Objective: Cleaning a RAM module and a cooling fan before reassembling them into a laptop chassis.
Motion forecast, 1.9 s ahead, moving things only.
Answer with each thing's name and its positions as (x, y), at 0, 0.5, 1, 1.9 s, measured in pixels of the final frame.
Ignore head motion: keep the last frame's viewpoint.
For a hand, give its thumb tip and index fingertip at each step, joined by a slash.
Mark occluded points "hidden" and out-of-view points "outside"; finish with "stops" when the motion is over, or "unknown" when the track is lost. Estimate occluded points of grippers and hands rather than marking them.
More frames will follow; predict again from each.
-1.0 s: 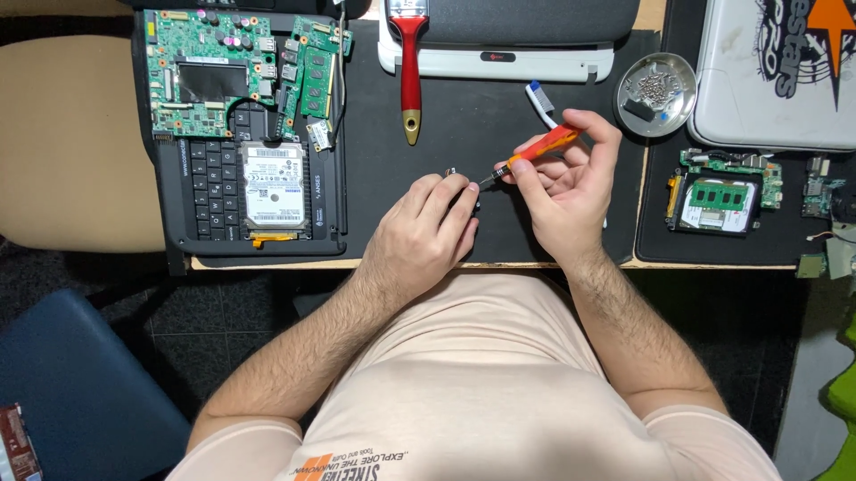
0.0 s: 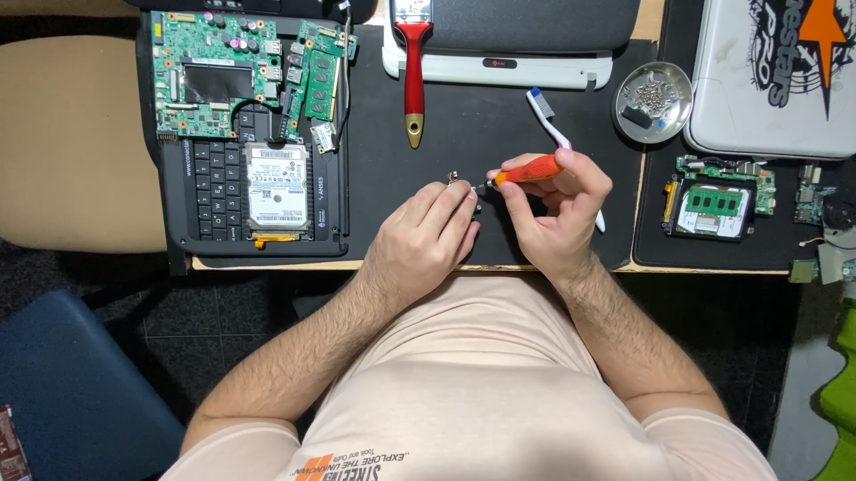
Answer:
orange-handled screwdriver: (523, 172) (507, 185) (479, 193) (491, 181)
right hand: (503, 185)/(561, 148) (488, 189)/(522, 168) (471, 191)/(475, 189) (479, 182)/(490, 169)

